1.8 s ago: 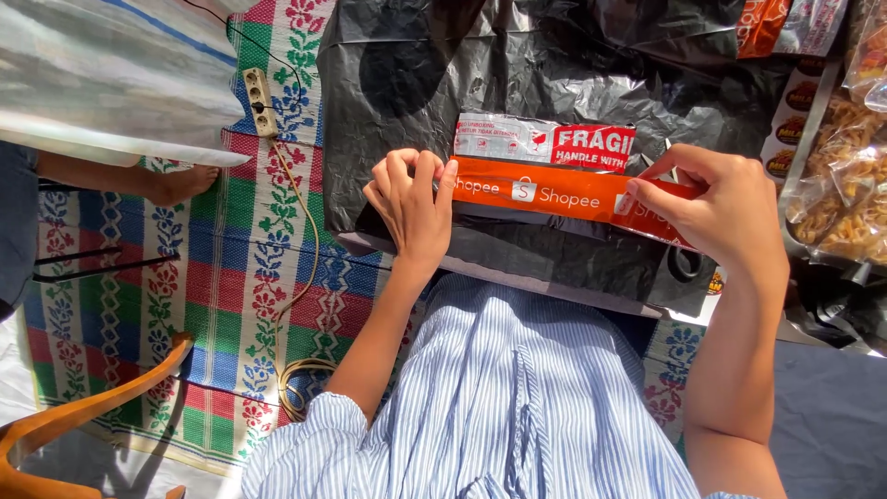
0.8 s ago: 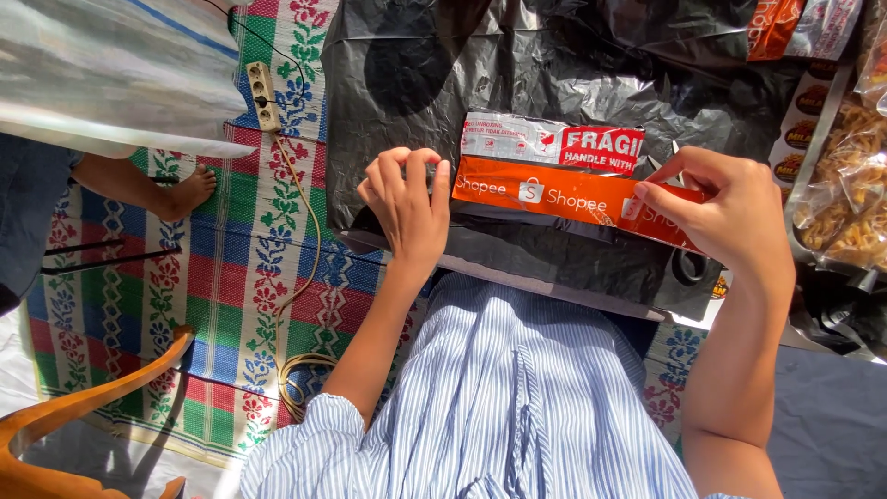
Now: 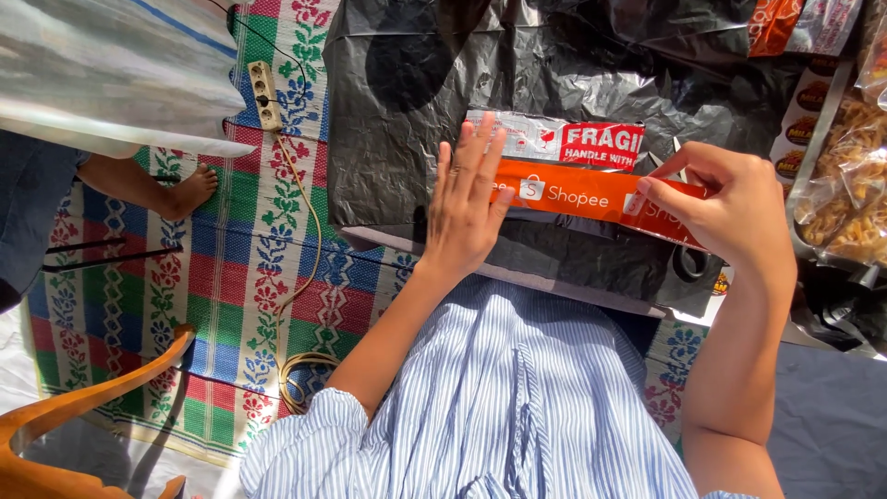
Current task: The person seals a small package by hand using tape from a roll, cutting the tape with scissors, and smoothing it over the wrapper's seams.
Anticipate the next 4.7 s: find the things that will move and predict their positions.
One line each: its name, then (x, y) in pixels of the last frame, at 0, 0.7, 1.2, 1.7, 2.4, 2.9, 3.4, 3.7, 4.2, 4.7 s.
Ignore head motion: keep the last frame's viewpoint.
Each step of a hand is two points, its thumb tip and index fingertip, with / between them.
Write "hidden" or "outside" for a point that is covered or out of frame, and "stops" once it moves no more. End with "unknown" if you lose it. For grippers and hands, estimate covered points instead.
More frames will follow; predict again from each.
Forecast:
left hand: (513, 186)/(499, 136) (563, 198)/(530, 118) (563, 197)/(529, 119) (562, 197)/(529, 121) (564, 198)/(531, 119) (488, 161)/(462, 106) (478, 182)/(479, 179) (478, 188)/(476, 164) stops
right hand: (644, 180)/(661, 194) (650, 186)/(634, 185) (634, 178)/(631, 185) (625, 177)/(631, 182) (636, 177)/(635, 191) (593, 196)/(577, 193) (582, 193)/(558, 186) (574, 194)/(531, 171) (532, 197)/(498, 179) (550, 204)/(529, 193)

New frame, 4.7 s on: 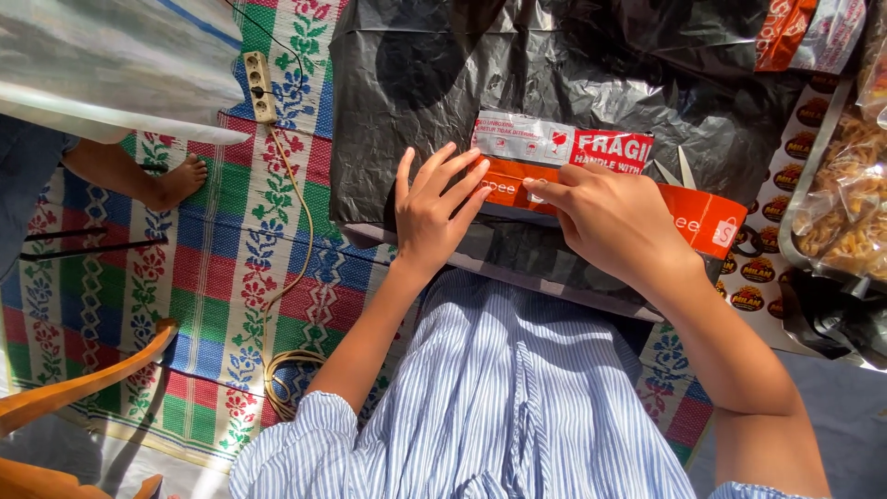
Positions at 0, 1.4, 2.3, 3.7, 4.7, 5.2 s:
left hand: (488, 188)/(489, 166) (485, 207)/(471, 169) (489, 208)/(495, 190) (500, 199)/(483, 156) (498, 201)/(474, 171) (495, 198)/(479, 171)
right hand: (562, 207)/(541, 194) (483, 254)/(483, 193) (501, 249)/(492, 222) (555, 227)/(535, 202) (524, 205)/(490, 170) (527, 208)/(496, 170)

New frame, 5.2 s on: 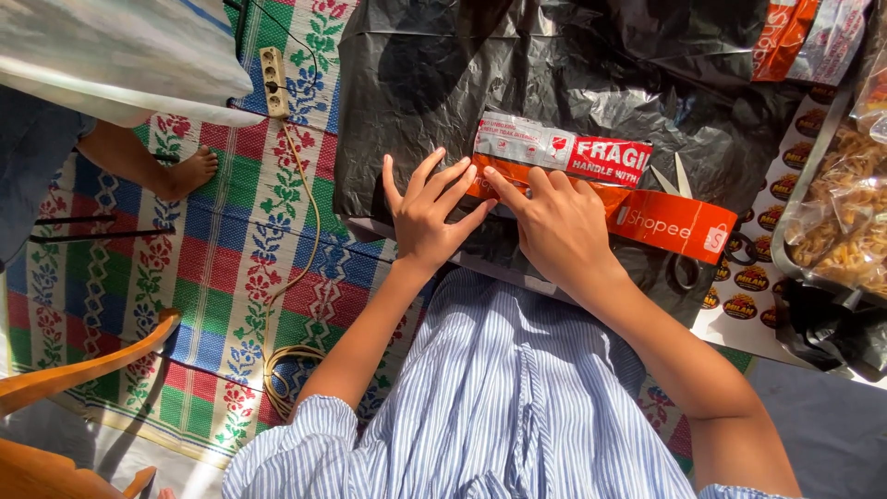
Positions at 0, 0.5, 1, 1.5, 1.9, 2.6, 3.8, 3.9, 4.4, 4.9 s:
orange Shopee tape roll: (675, 223) (675, 223) (675, 223) (675, 223) (678, 226) (678, 229) (700, 232) (708, 234) (744, 261) (750, 274)
left hand: (491, 198)/(476, 171) (493, 200)/(478, 172) (494, 200)/(478, 171) (495, 199)/(478, 171) (574, 245)/(565, 162) (586, 252)/(614, 180) (627, 179)/(619, 113) (627, 179)/(619, 113) (628, 186)/(618, 115) (625, 193)/(619, 122)
right hand: (522, 209)/(493, 170) (570, 239)/(560, 201) (547, 252)/(553, 209) (718, 234)/(750, 196) (699, 235)/(715, 187) (671, 233)/(740, 190) (739, 244)/(727, 193) (744, 261)/(734, 195) (768, 257)/(747, 209) (778, 263)/(751, 227)

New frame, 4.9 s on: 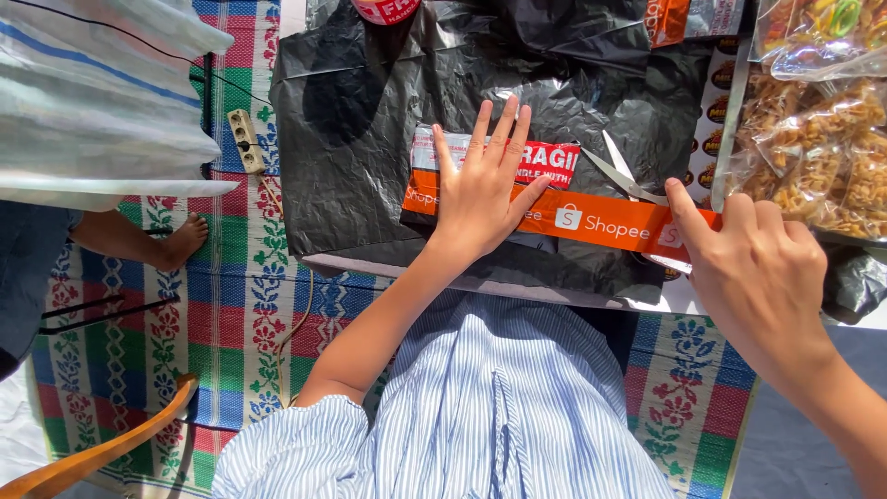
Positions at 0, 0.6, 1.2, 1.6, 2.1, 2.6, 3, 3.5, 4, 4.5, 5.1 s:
small black package with fragile tape: (489, 183) (489, 186) (492, 187) (493, 190) (500, 193) (541, 190) (569, 185) (584, 178) (489, 182) (481, 190) (490, 187)
orange Shopee tape roll: (689, 233) (697, 239) (700, 242) (705, 241) (742, 238) (807, 225) (854, 208) outside (697, 183) (575, 189) (528, 193)
left hand: (550, 177)/(526, 110) (558, 183)/(527, 111) (544, 268)/(598, 143) (548, 259)/(594, 146) (556, 262)/(600, 138) (574, 271)/(619, 150) (580, 271)/(620, 147) (604, 275)/(605, 140) (512, 259)/(485, 144) (458, 248)/(424, 159) (447, 247)/(419, 160)
right hand: (711, 217)/(676, 186) (683, 242)/(664, 181) (714, 263)/(698, 190) (718, 266)/(708, 190) (744, 258)/(741, 179) (791, 244)/(819, 143) (823, 223)/(882, 106) (836, 189)/outside (680, 200)/(668, 112) (581, 204)/(529, 170) (523, 213)/(484, 179)

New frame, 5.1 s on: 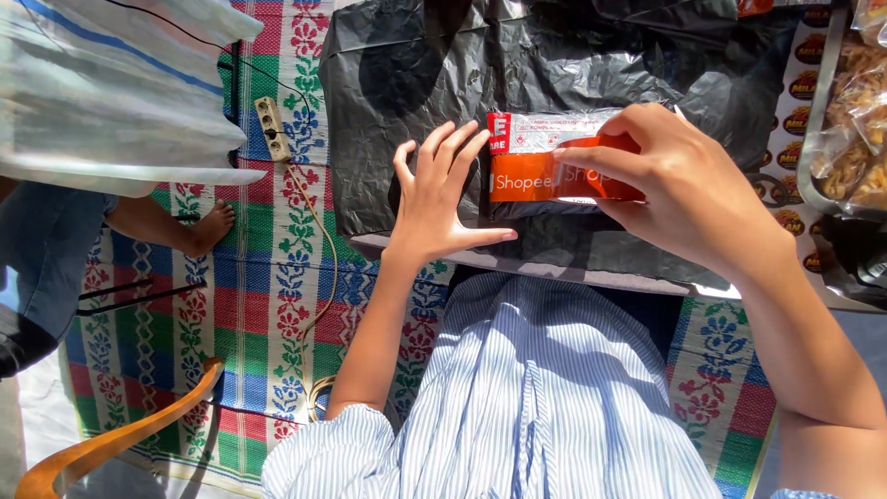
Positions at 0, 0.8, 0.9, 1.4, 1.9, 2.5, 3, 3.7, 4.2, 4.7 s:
small black package with fragile tape: (561, 164) (577, 161) (577, 160) (544, 155) (523, 151) (498, 152) (494, 155) (491, 155) (509, 155) (521, 154)
orange Shopee tape roll: (610, 168) (620, 172) (627, 170) (669, 170) (670, 174) (670, 163) (672, 162) (674, 154) (743, 130) (743, 130)
black-handled scissors: (710, 175) (710, 175) (710, 175) (710, 175) (710, 175) (710, 175) (710, 175) (710, 175) (710, 175) (725, 205)
left hand: (513, 226)/(484, 135) (494, 145)/(482, 164) (493, 145)/(482, 163) (462, 134)/(447, 152) (442, 131)/(426, 153) (415, 135)/(403, 155) (414, 133)/(406, 158) (408, 137)/(391, 160) (580, 160)/(614, 169) (590, 146)/(648, 147)
right hand: (602, 189)/(565, 152) (589, 224)/(588, 141) (591, 218)/(589, 141) (636, 210)/(633, 146) (661, 159)/(694, 184) (625, 139)/(680, 172) (620, 156)/(656, 170) (599, 149)/(619, 135) (787, 213)/(779, 184) (718, 239)/(751, 195)

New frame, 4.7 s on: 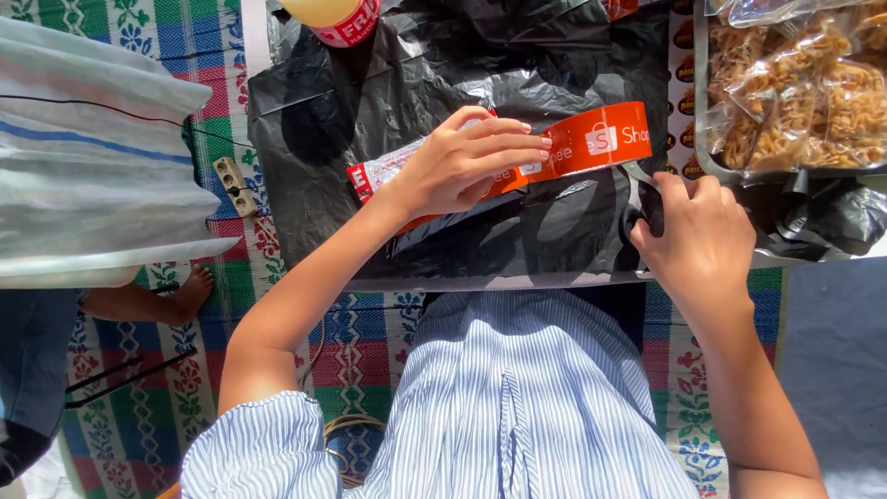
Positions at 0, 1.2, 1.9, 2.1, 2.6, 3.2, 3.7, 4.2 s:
black-handled scissors: (642, 189) (543, 219) (536, 216) (535, 216) (536, 222) (563, 185) (529, 178) (529, 178)
left hand: (499, 160)/(546, 154) (498, 177)/(533, 125) (502, 172)/(532, 123) (505, 171)/(533, 122) (500, 172)/(541, 124) (419, 140)/(392, 92) (392, 211)/(378, 182) (457, 204)/(407, 152)
right hand: (645, 221)/(664, 175) (547, 246)/(552, 237) (535, 240)/(540, 230) (534, 244)/(539, 230) (531, 249)/(542, 237) (570, 234)/(594, 201) (517, 222)/(520, 165) (491, 195)/(504, 134)

